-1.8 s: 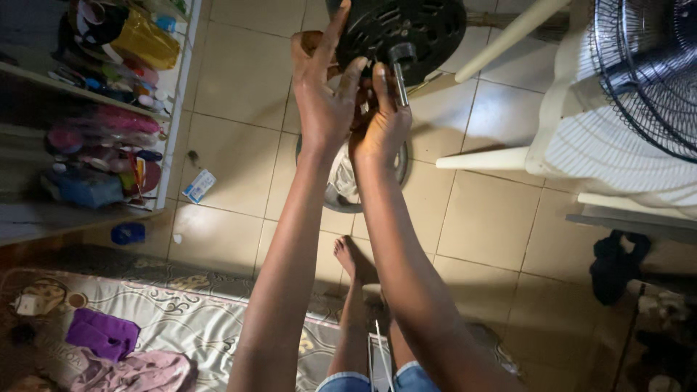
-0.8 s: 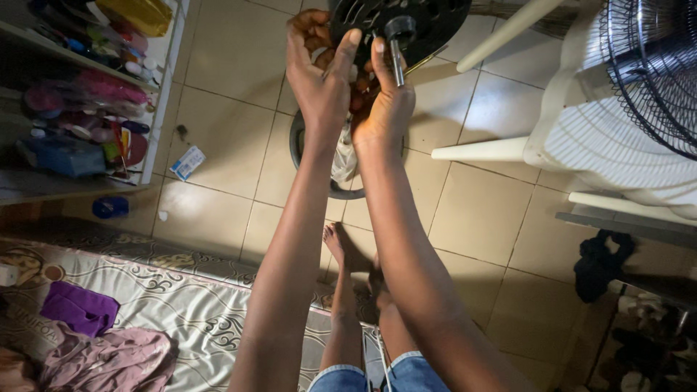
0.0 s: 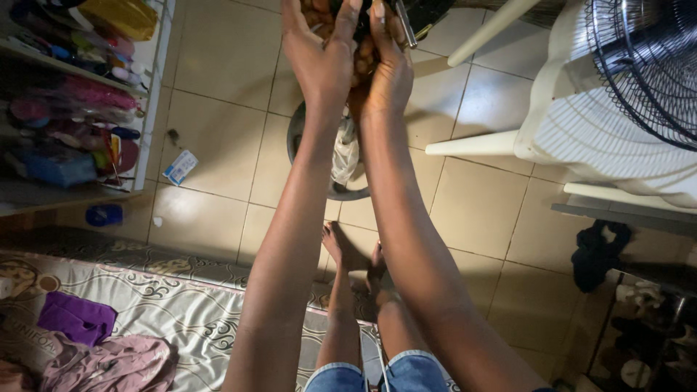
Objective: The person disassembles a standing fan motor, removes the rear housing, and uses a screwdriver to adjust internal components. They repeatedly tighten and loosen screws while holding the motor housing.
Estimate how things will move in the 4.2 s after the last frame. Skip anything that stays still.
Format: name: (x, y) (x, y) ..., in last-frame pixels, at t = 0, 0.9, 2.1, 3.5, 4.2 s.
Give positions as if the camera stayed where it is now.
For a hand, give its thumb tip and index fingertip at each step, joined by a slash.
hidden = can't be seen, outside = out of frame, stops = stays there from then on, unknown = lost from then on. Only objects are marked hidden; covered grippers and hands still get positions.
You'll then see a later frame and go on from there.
black fan motor housing: (399, 13) (399, 5) (419, 7) outside outside
yellow-handled screwdriver: (420, 34) (431, 40) (421, 53) (433, 33) (441, 18)
left hand: outside (357, 18)/outside (425, 2)/outside (358, 30)/(353, 26) (362, 10)/(344, 18)
right hand: (381, 11)/(381, 25) (388, 29)/(390, 52) (377, 59)/(385, 53) (403, 27)/(401, 35) (394, 20)/(397, 43)

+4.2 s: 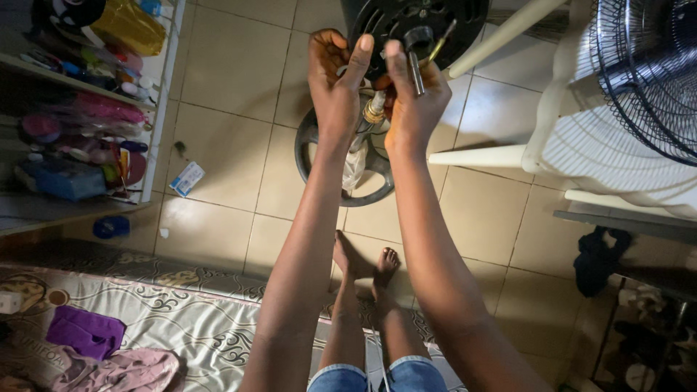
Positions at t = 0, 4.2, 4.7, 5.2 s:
black fan motor housing: (417, 26) (420, 43) (397, 50) (373, 57)
yellow-handled screwdriver: (438, 48) (422, 96) (443, 131) (375, 209)
right hand: (393, 49)/(397, 69) (395, 83)/(392, 92) (410, 133)/(410, 132) (353, 217)/(359, 197)

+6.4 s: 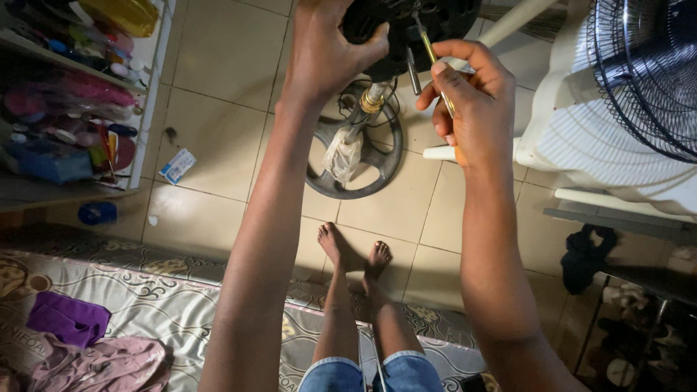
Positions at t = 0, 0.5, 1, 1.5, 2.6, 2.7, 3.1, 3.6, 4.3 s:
black fan motor housing: (412, 24) (418, 24) (421, 27) (416, 29) (384, 31) (381, 28) (372, 23) (369, 22) (373, 17)
yellow-handled screwdriver: (444, 93) (442, 68) (443, 66) (483, 62) (491, 46) (487, 41) (447, 33) (445, 31) (402, 63)
small metal screw: hidden hidden hidden hidden (378, 57) (379, 51) (377, 47) (373, 48) (371, 42)
left hand: (385, 30)/outside (390, 32)/outside (392, 36)/outside (380, 59)/outside (368, 76)/(375, 72) (367, 75)/(374, 66) (367, 68)/(372, 62) (368, 53)/(371, 56) (348, 68)/(366, 58)
right hand: (438, 61)/(433, 52) (433, 77)/(441, 53) (441, 76)/(443, 59) (434, 62)/(485, 25) (441, 60)/(464, 24) (436, 53)/(457, 12) (411, 51)/(428, 3) (410, 39)/(424, 0) (377, 50)/(387, 40)

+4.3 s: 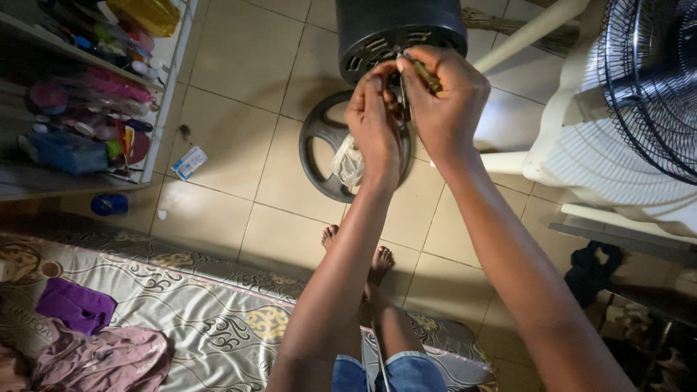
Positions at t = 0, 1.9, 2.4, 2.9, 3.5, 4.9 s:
black fan motor housing: (399, 30) (408, 38) (415, 41) (421, 40) (411, 40) (411, 40)
yellow-handled screwdriver: (427, 76) hidden hidden hidden (530, 30) (528, 31)
left hand: (372, 78)/(390, 70) (334, 30)/(361, 55) (340, 18)/(367, 31) (361, 32)/(384, 64) (343, 39)/(374, 75) (346, 40)/(379, 70)

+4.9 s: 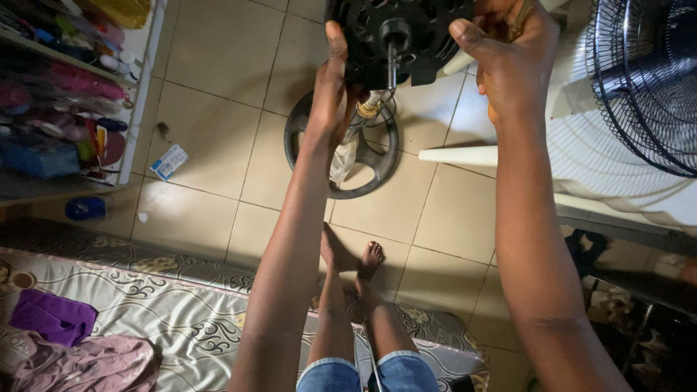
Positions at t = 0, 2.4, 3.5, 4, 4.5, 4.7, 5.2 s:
black fan motor housing: (397, 30) (407, 30) (406, 32) (427, 32) (430, 31) (432, 32) (438, 26)
yellow-handled screwdriver: (519, 20) hidden hidden hidden hidden (534, 5) outside
left hand: (329, 32)/(365, 63) (366, 33)/(356, 13) (368, 25)/outside (389, 24)/(364, 2) (397, 14)/outside (401, 16)/(378, 4) outside
right hand: (454, 25)/(481, 23) outside unknown

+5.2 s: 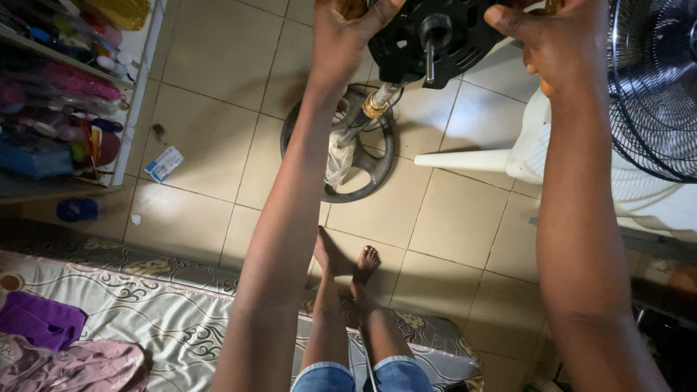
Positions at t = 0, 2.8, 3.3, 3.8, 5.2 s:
yellow-handled screwdriver: (551, 7) (496, 2) (496, 21) (505, 19) (549, 19)
right hand: (490, 13)/(515, 7) (484, 31)/outside (486, 37)/outside (489, 37)/outside (495, 26)/(526, 13)

